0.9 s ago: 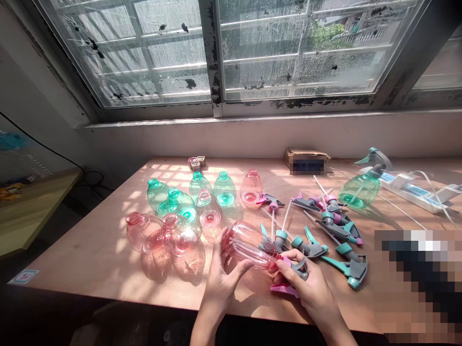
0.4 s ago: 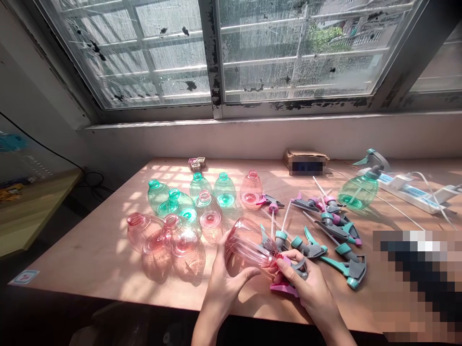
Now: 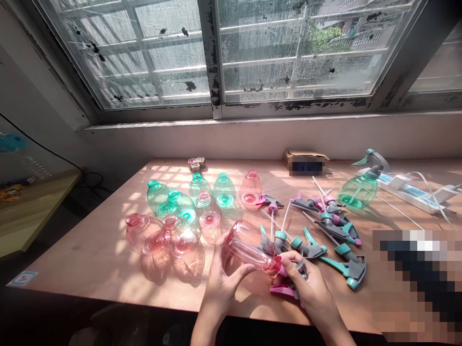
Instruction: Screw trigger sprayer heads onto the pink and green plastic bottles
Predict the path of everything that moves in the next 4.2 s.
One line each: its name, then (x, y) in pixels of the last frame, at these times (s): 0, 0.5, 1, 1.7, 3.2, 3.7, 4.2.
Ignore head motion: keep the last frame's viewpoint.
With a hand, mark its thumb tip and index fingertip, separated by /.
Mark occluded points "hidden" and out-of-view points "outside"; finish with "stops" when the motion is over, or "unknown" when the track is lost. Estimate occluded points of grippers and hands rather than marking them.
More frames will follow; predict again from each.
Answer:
pink bottle with pink and grey trigger sprayer: (256, 250) (255, 251) (257, 247) (268, 261) (353, 253) (381, 225) (399, 207)
left hand: (251, 262)/(233, 233) (242, 254)/(233, 236) (241, 252)/(234, 231) (253, 269)/(242, 238) (273, 266)/(254, 237) (268, 265)/(264, 247) (270, 268)/(267, 250)
right hand: (280, 257)/(276, 268) (283, 255)/(286, 277) (284, 254)/(281, 268) (295, 255)/(292, 270) (312, 242)/(323, 221) unknown

